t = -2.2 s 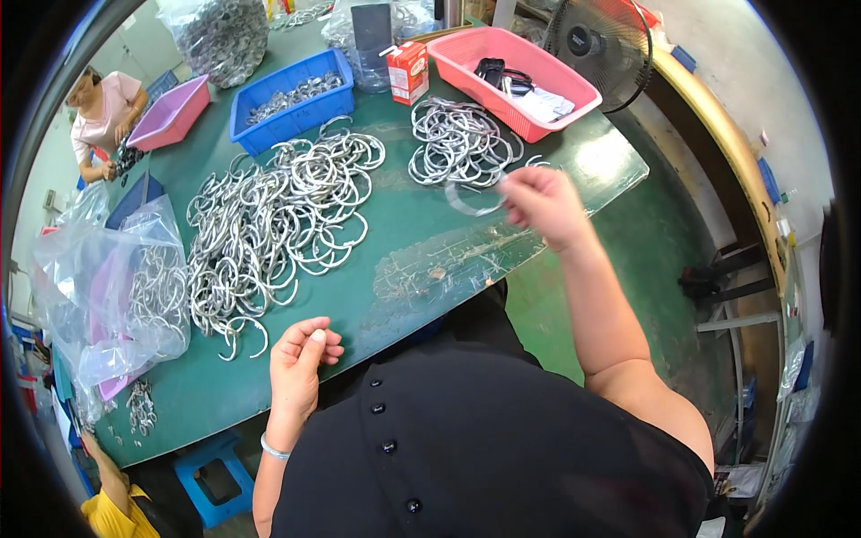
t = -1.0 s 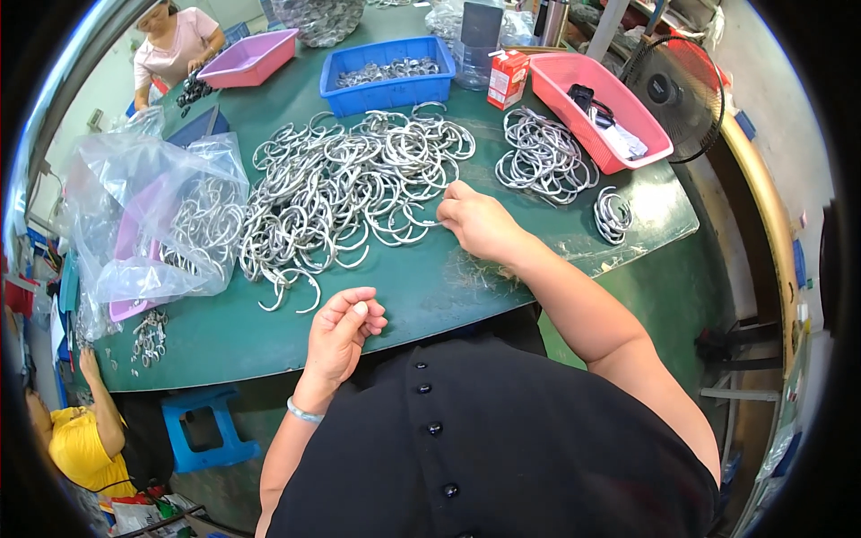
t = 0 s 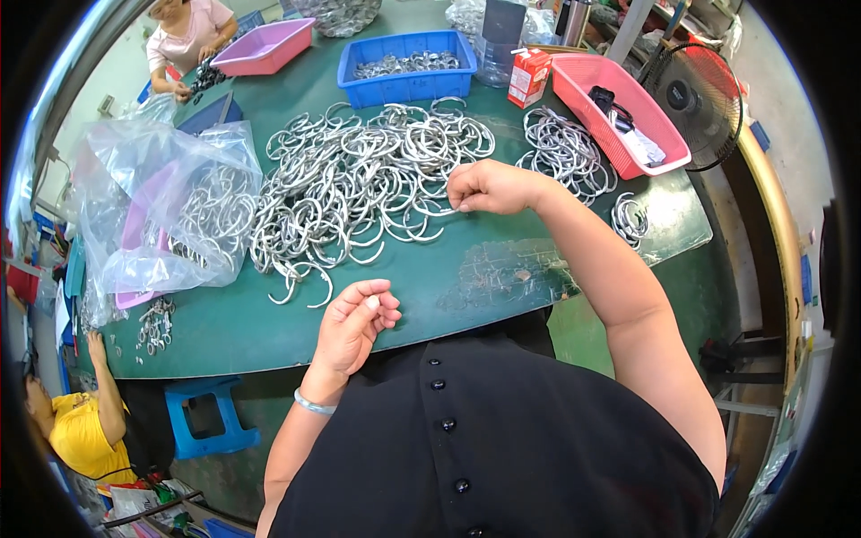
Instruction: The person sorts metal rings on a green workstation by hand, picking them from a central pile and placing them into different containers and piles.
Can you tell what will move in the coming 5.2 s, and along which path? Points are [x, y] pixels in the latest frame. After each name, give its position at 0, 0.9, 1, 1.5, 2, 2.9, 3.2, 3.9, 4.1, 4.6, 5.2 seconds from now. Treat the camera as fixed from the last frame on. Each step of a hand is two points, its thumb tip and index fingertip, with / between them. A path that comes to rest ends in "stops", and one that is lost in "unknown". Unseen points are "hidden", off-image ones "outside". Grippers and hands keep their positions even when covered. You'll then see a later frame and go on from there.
open silver metal ring: [435, 198] [401, 278] [396, 281] [396, 280] [396, 283] [403, 294] [408, 295] [391, 306] [386, 303] [386, 297] [393, 291]
right hand: [464, 211]/[457, 207] [445, 284]/[435, 278] [443, 285]/[430, 280] [436, 268]/[421, 248] [435, 270]/[420, 257] [439, 274]/[424, 255] [441, 277]/[427, 257] [433, 313]/[419, 291] [420, 322]/[402, 287] [401, 314]/[387, 278] [403, 291]/[393, 264]

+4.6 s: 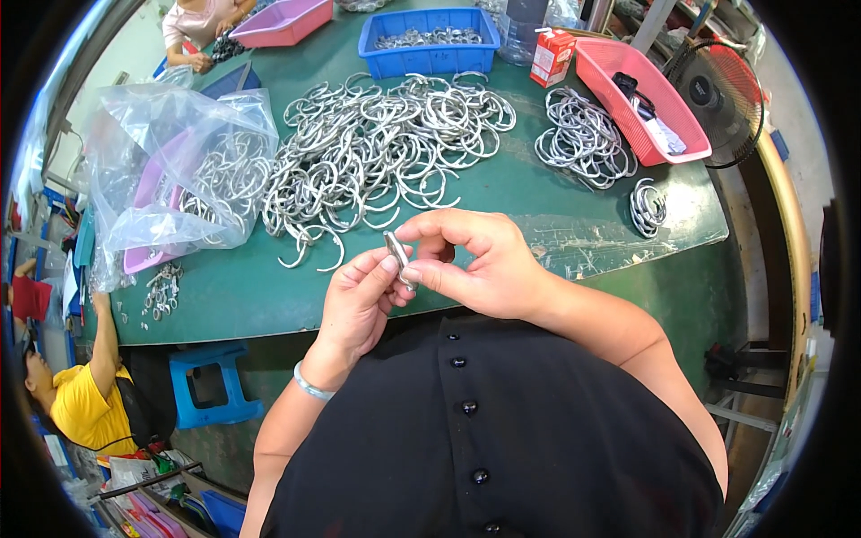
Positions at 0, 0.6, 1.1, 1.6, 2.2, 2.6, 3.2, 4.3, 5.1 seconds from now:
open silver metal ring: [400, 260] [407, 254] [411, 253] [379, 273] [398, 273] [408, 273] [423, 263] [653, 204] [643, 206]
left hand: [387, 258]/[406, 250] [392, 260]/[409, 256] [401, 259]/[411, 256] [405, 268]/[414, 255] [408, 262]/[412, 257] [411, 265]/[419, 258] [413, 265]/[423, 259] [414, 270]/[422, 259] [406, 271]/[414, 256]
right hand: [415, 276]/[403, 237] [419, 252]/[410, 225] [417, 251]/[407, 225] [429, 241]/[420, 228] [428, 261]/[418, 244] [424, 274]/[405, 263] [445, 249]/[429, 237] [665, 202]/[663, 196] [448, 217]/[449, 210]

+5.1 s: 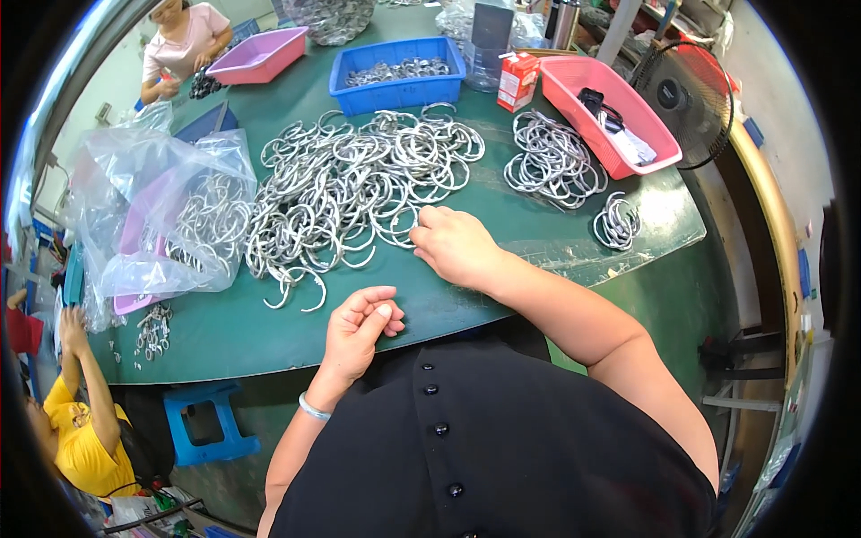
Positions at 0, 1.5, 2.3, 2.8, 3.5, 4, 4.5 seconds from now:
open silver metal ring: [401, 227] [406, 304] [389, 285] [388, 288] [384, 296] [371, 301] [381, 292]
left hand: [386, 308]/[393, 292] [374, 300]/[379, 293] [353, 286]/[361, 285] [350, 288]/[359, 290] [355, 289]/[364, 282] [357, 289]/[370, 281] [368, 293]/[383, 290]
right hand: [423, 251]/[423, 245] [389, 290]/[382, 281] [430, 271]/[416, 274] [427, 273]/[416, 275] [415, 301]/[407, 297] [391, 314]/[392, 315] [390, 288]/[394, 294]

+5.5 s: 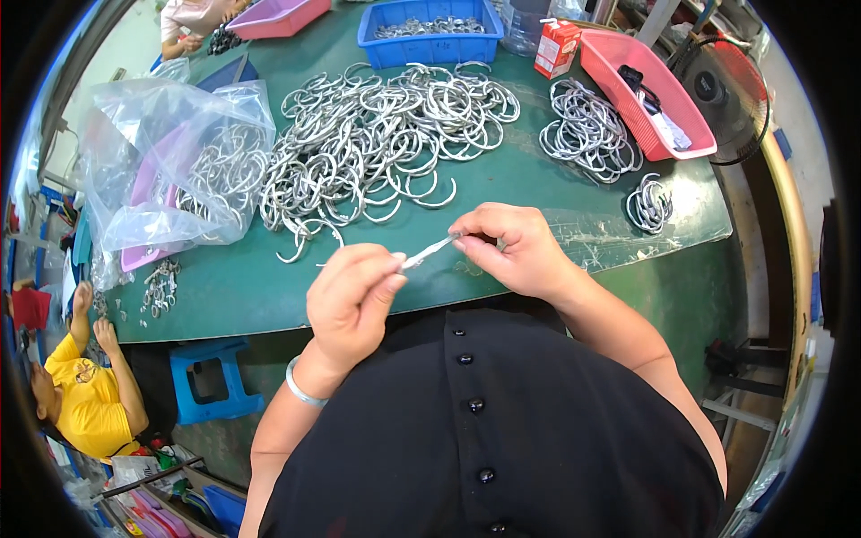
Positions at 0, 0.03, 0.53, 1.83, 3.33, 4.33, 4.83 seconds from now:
open silver metal ring: [425, 253] [429, 253] [434, 257] [392, 251] hidden hidden hidden
open silver metal ring: [435, 188] [435, 188] [435, 188] [435, 188] [430, 186] [410, 223] [404, 236]
left hand: [387, 268]/[386, 252] [396, 274]/[395, 259] [412, 282]/[409, 268] [384, 249]/[404, 249] [138, 234]/[137, 211] [381, 246]/[397, 236] [366, 246]/[375, 245]
right hand: [462, 246]/[458, 237] [463, 245]/[458, 236] [461, 245]/[455, 238] [446, 250]/[444, 250] [458, 202]/[460, 198] [422, 250]/[411, 247] [444, 249]/[428, 241]

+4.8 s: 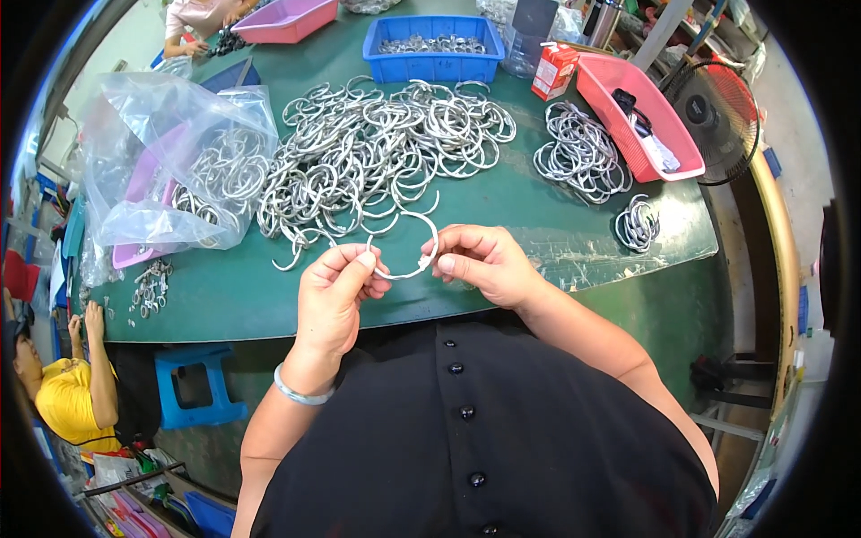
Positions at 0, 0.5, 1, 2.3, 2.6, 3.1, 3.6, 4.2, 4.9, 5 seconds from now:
open silver metal ring: [404, 246] [405, 256] [411, 258] [406, 269] [422, 265] [441, 271] [442, 277] [444, 284] [127, 200] [100, 169]
left hand: [365, 255]/[374, 254] [366, 257]/[374, 255] [370, 258]/[382, 252] [373, 261]/[380, 240] [385, 279]/[386, 258] [413, 295]/[418, 263] [420, 301]/[425, 266] [395, 319]/[419, 308] [136, 247]/[122, 230] [115, 210]/[103, 194]
right hand: [441, 261]/[426, 252] [443, 259]/[431, 258] [442, 260]/[437, 265] [445, 290]/[449, 280] [458, 271]/[459, 261] [454, 266]/[450, 255] [444, 274]/[441, 265] [465, 255]/[467, 245] [435, 234]/[434, 220] [427, 228]/[425, 215]

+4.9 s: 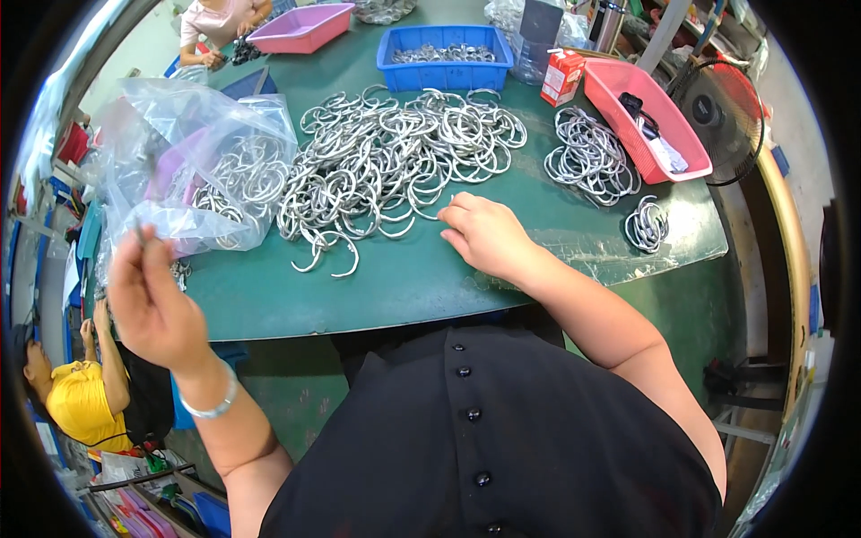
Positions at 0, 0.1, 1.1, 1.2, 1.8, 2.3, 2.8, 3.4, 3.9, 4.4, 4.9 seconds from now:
open silver metal ring: [148, 202] [120, 173] hidden hidden hidden hidden hidden hidden hidden hidden hidden
open silver metal ring: [429, 200] [422, 203] [411, 204] [403, 214] [420, 246] [421, 254] [423, 258] [421, 256] [416, 269] [416, 276] [434, 270]
left hand: [157, 247]/[143, 230] [135, 213]/[124, 197] [388, 261]/[400, 247] [391, 256]/[404, 242] [384, 258]/[387, 261] [381, 260]/[385, 264] [387, 262]/[389, 262] [379, 256]/[391, 252] [382, 259]/[393, 250] [387, 263]/[397, 251] [398, 282]/[399, 264]
right hand: [446, 236]/[445, 223] [439, 231]/[436, 218] [427, 222]/[417, 223] [424, 241]/[412, 237] [459, 251]/[441, 241] [458, 253]/[446, 255] [452, 258]/[448, 264] [455, 254]/[449, 268] [446, 283]/[444, 279] [444, 303]/[446, 286] [470, 276]/[470, 269]

